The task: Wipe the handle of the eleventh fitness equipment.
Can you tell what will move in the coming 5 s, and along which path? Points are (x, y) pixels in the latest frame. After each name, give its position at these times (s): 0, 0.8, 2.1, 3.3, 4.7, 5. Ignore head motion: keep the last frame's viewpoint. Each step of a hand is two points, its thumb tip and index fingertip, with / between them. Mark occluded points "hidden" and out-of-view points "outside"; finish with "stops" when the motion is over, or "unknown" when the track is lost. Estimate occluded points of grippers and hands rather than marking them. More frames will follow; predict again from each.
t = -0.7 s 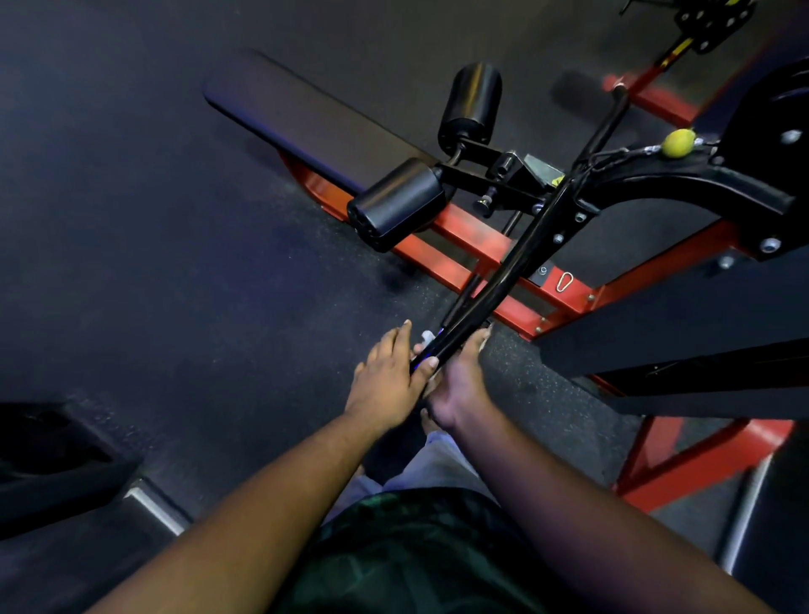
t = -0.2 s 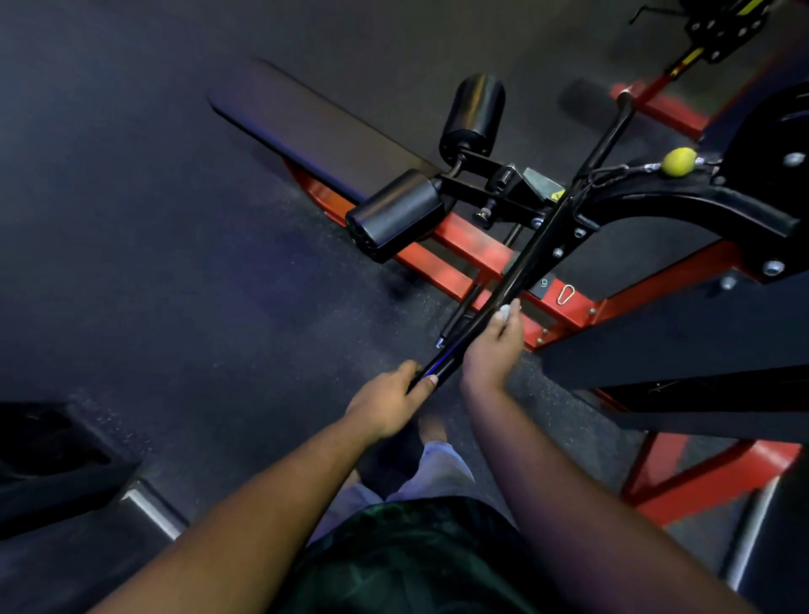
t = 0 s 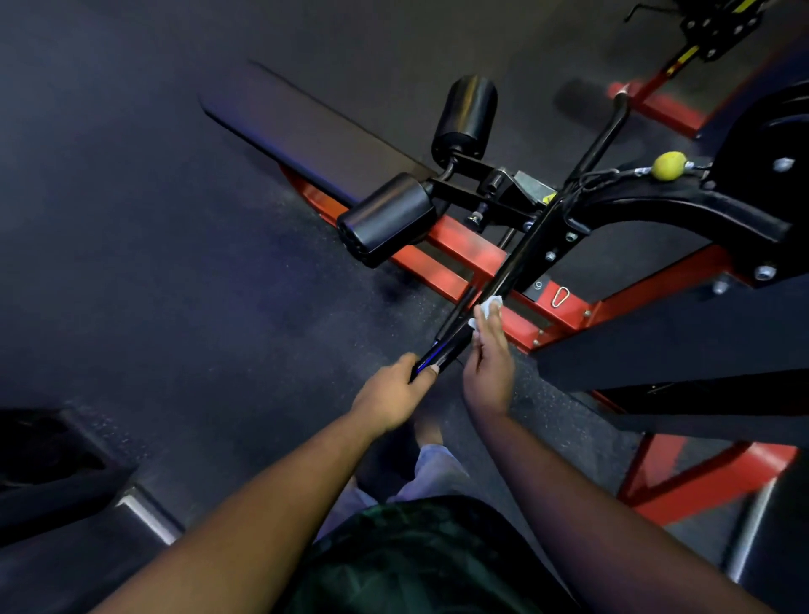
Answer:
crumpled white wet wipe: (488, 308) (511, 264) (505, 254) (338, 392) outside outside
left hand: (437, 365)/(419, 379) (460, 377)/(456, 358) (467, 358)/(447, 351) (316, 444)/(312, 396) outside outside
right hand: (481, 344)/(481, 308) (525, 272)/(508, 264) (501, 266)/(496, 257) (347, 405)/(333, 379) outside outside

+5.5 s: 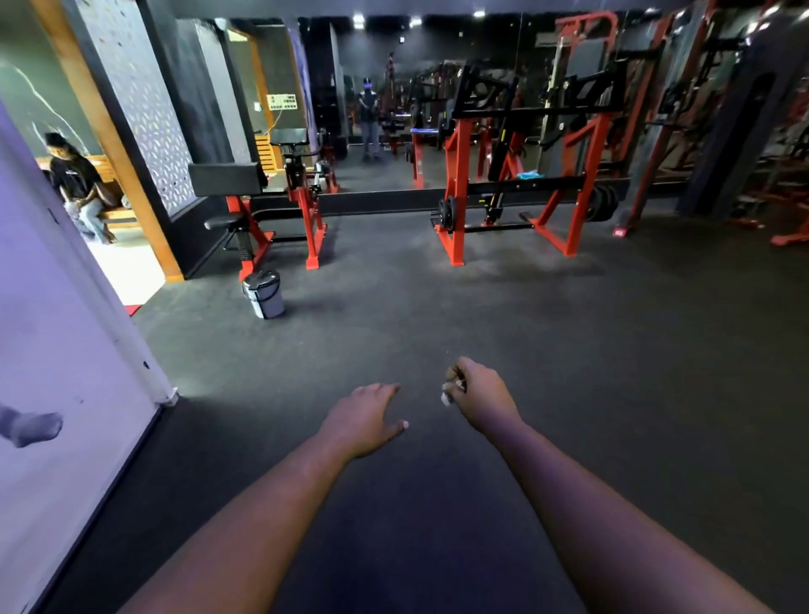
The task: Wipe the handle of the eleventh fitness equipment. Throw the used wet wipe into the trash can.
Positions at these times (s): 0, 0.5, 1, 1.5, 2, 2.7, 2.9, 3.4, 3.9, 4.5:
crumpled white wet wipe: (449, 394) (410, 295) (395, 244) (387, 220) (363, 211) (336, 203) (326, 204) (304, 203) (280, 206) (262, 214)
left hand: (408, 423)/(396, 383) (381, 315)/(373, 297) (376, 257)/(370, 245) (376, 232)/(369, 225) (352, 218)/(344, 214) (332, 206)/(323, 205) (321, 208)/(312, 208) (296, 207)/(288, 209) (277, 207)/(269, 210) (257, 218)/(249, 224)
right hand: (448, 389)/(455, 387) (408, 298)/(407, 295) (398, 246)/(394, 242) (390, 221)/(386, 217) (366, 210)/(361, 208) (338, 203)/(334, 202) (327, 204)/(324, 204) (305, 203)/(301, 202) (281, 206)/(278, 206) (262, 214)/(259, 213)

